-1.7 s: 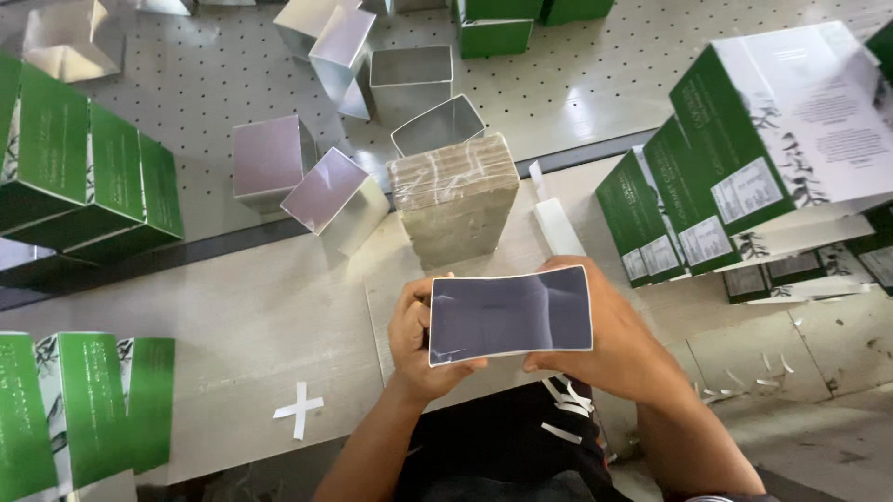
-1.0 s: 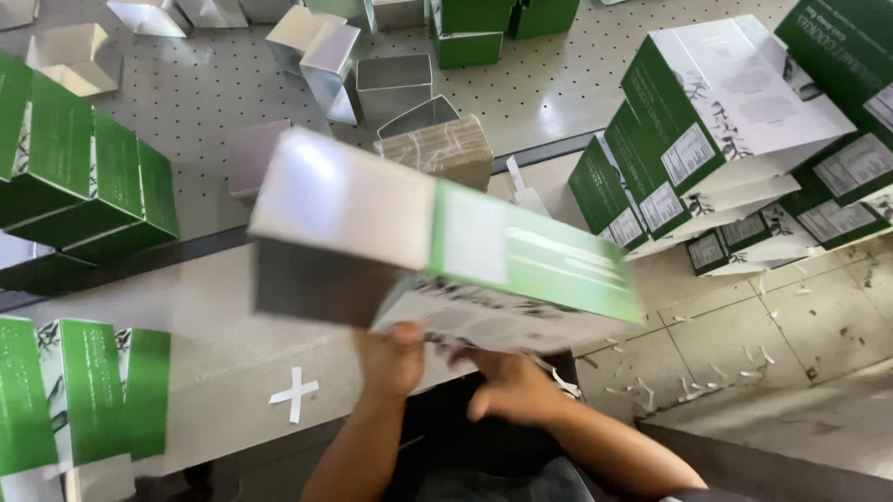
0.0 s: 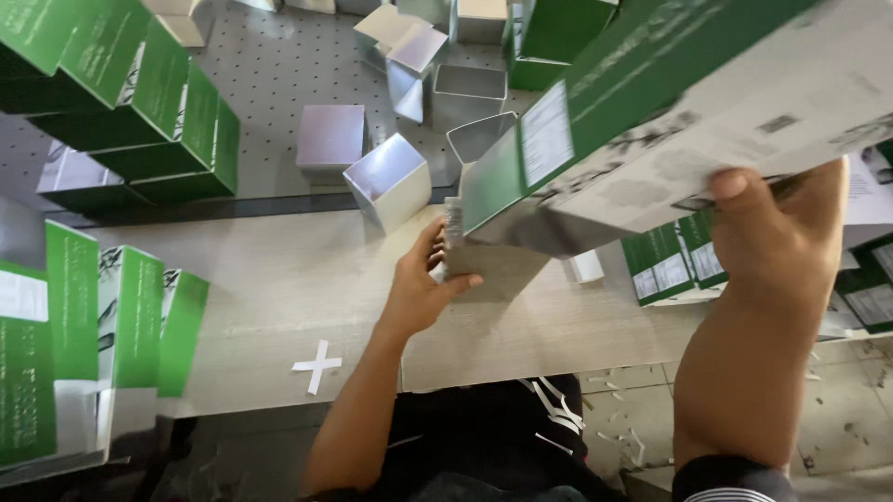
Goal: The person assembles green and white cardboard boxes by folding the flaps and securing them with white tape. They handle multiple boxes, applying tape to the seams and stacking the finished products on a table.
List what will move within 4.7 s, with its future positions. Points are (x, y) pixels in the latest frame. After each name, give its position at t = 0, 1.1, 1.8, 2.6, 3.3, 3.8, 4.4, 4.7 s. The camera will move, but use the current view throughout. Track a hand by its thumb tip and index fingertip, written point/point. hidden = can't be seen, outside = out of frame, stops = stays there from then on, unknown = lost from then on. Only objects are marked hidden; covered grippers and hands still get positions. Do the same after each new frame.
green and white cookie box with silver insert: (670, 132) (446, 242) (475, 240) (449, 250) (499, 254) (494, 256) (495, 246) (491, 243)
left hand: (478, 285)/(448, 226) (455, 313)/(446, 279) (479, 309)/(431, 238) (481, 307)/(453, 250) (479, 316)/(440, 243) (478, 314)/(439, 259) (496, 312)/(443, 267) (494, 309)/(445, 266)
right hand: (721, 183)/(764, 102) (507, 309)/(517, 235) (451, 256)/(448, 116) (420, 247)/(422, 160) (465, 222)/(464, 237) (513, 194)/(509, 195) (537, 307)/(546, 285) (540, 294)/(532, 284)

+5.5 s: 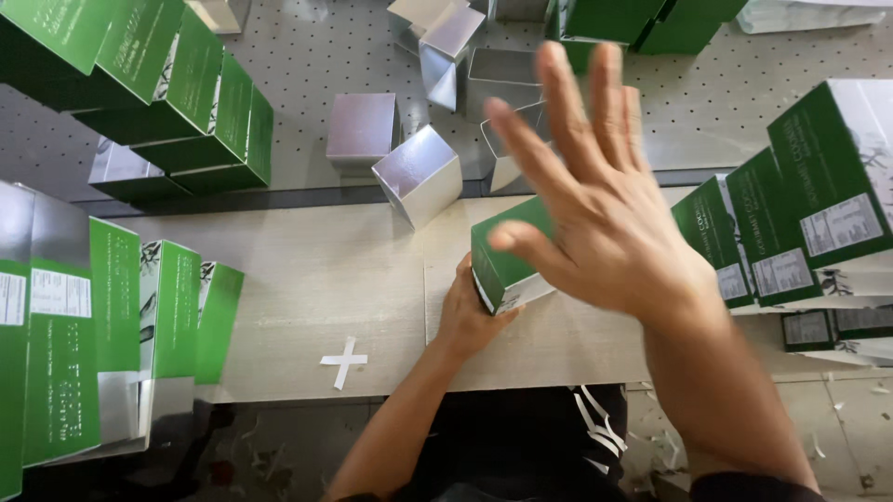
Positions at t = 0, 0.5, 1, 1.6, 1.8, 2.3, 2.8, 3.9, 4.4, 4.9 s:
green and white cookie box with silver insert: (509, 258) (498, 274) (506, 273) (498, 266) (532, 244) (531, 244) (533, 243) (535, 255) stops
left hand: (522, 317)/(478, 256) (522, 315)/(478, 259) (524, 315)/(479, 258) (523, 315)/(474, 256) (523, 319)/(476, 257) (521, 313)/(477, 258) (524, 315)/(479, 265) (508, 323)/(507, 262) stops
right hand: (496, 254)/(507, 118) (456, 245)/(458, 173) (457, 242)/(458, 179) (475, 245)/(489, 168) (608, 282)/(649, 221) (521, 313)/(561, 274) (513, 317)/(565, 254) (547, 335)/(535, 288) (552, 337)/(535, 293) (549, 325)/(544, 283)

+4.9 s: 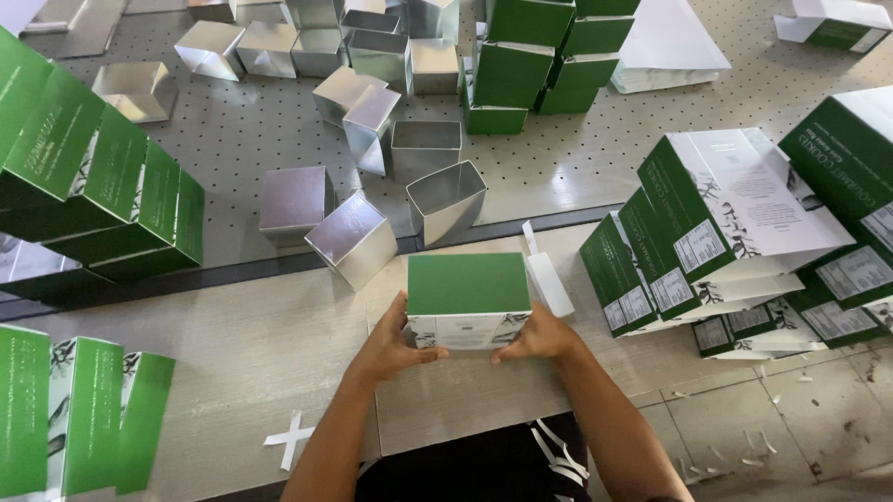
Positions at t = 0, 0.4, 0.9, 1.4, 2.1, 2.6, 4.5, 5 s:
green and white cookie box with silver insert: (469, 298) (468, 298) (469, 297) (486, 223) (249, 276) (215, 322) (166, 415) (103, 415)
left hand: (448, 366)/(436, 309) (456, 367)/(433, 317) (460, 368)/(430, 313) (462, 302)/(403, 225) (183, 358)/(258, 273) (182, 441)/(219, 336) (206, 474)/outside (152, 465)/outside
right hand: (488, 367)/(478, 327) (486, 361)/(482, 323) (491, 358)/(488, 315) (520, 319)/(547, 248) (468, 417)/(422, 347) (366, 482)/(351, 439) (509, 466)/(492, 429) (687, 287)/(730, 289)

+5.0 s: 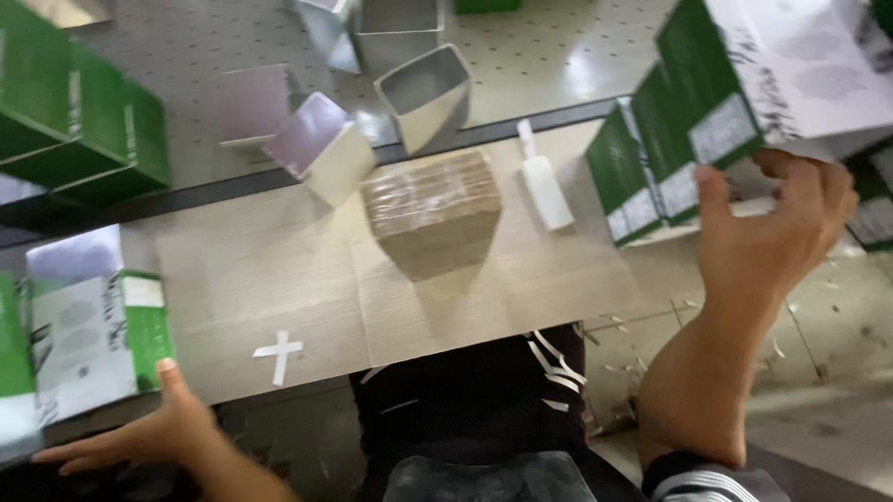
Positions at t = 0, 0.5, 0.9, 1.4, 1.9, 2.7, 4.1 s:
green and white cookie box: (781, 77) (705, 247) (455, 275) (442, 286) stops
silver cardboard sleeve: (321, 146) (321, 146) (321, 146) (256, 114) (476, 186) (469, 199) (445, 206)
taped brown cardboard block: (433, 212) (415, 203) (427, 186) stops
left hand: (160, 371)/(46, 470) (436, 268)/(398, 213) (379, 240)/(370, 208) (266, 178)/(150, 140) (394, 270)/(349, 159) (382, 278)/(324, 169) (372, 259)/(321, 160)
right hand: (705, 174)/(757, 172) (833, 346)/(834, 316) (542, 288)/(525, 281) (546, 283)/(520, 261) (491, 278)/(546, 131) (487, 289)/(533, 135) (497, 217)/(590, 198)

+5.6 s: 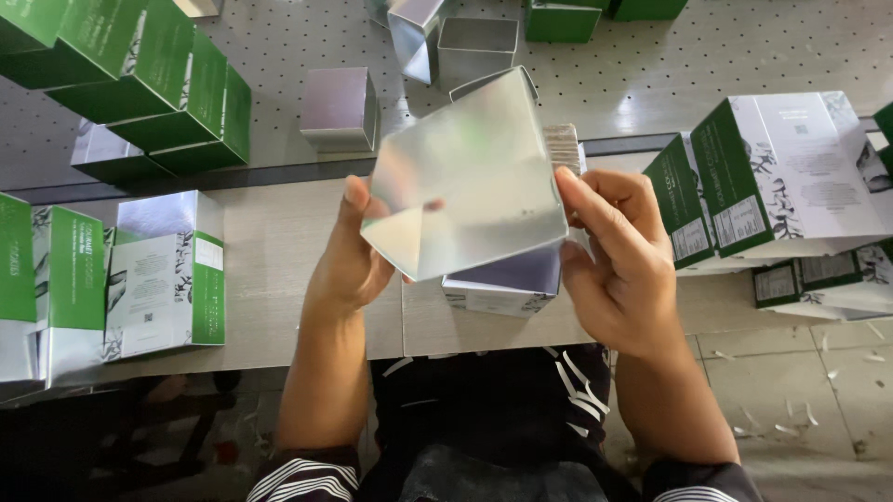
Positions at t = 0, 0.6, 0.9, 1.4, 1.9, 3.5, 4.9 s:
green and white cookie box: (502, 286) (502, 286) (502, 286) (502, 260) (508, 259) (506, 253) (857, 117)
silver cardboard sleeve: (467, 179) (537, 224) (519, 241) (519, 270) (531, 275) (523, 269) (593, 146)
taped brown cardboard block: (562, 151) (562, 151) (562, 151) (562, 151) (562, 151) (562, 151) (501, 188)
left hand: (350, 194)/(434, 204) (479, 293)/(459, 203) (479, 307)/(443, 251) (475, 312)/(444, 269) (492, 296)/(459, 283) (498, 317)/(467, 275) (496, 232)/(450, 168)
right hand: (577, 245)/(568, 179) (548, 291)/(570, 234) (537, 307)/(567, 223) (529, 324)/(567, 228) (538, 305)/(565, 238) (534, 341)/(543, 251) (799, 246)/outside

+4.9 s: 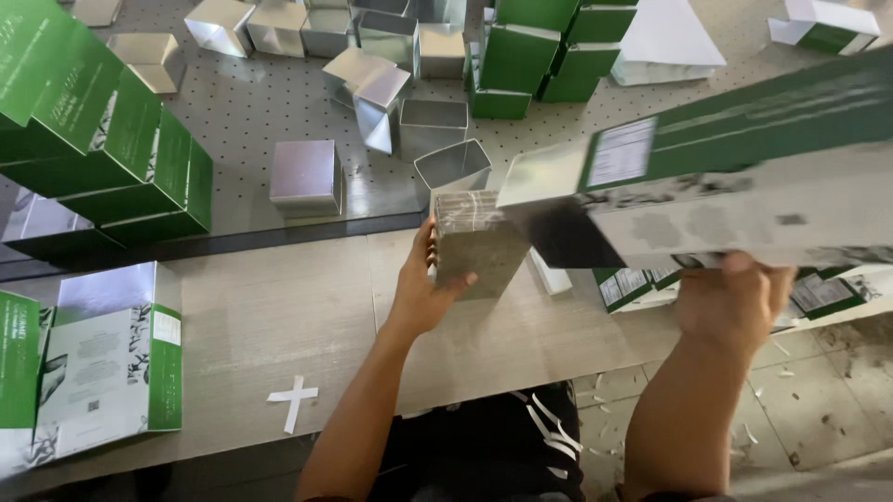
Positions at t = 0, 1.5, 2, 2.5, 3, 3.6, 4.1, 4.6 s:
green and white cookie box: (739, 181) (490, 255) (457, 254) (449, 272) (444, 262) (442, 261) (482, 260) (483, 272)
left hand: (474, 284)/(427, 229) (476, 324)/(422, 250) (471, 320)/(424, 259) (474, 317)/(434, 264) (474, 313)/(445, 271) (468, 313)/(450, 278) (471, 322)/(437, 270) (461, 320)/(441, 279)
right hand: (720, 277)/(774, 222) (488, 319)/(486, 288) (474, 264)/(459, 141) (423, 250)/(420, 168) (415, 248)/(414, 187) (412, 247)/(419, 191) (505, 305)/(550, 245) (474, 334)/(526, 289)

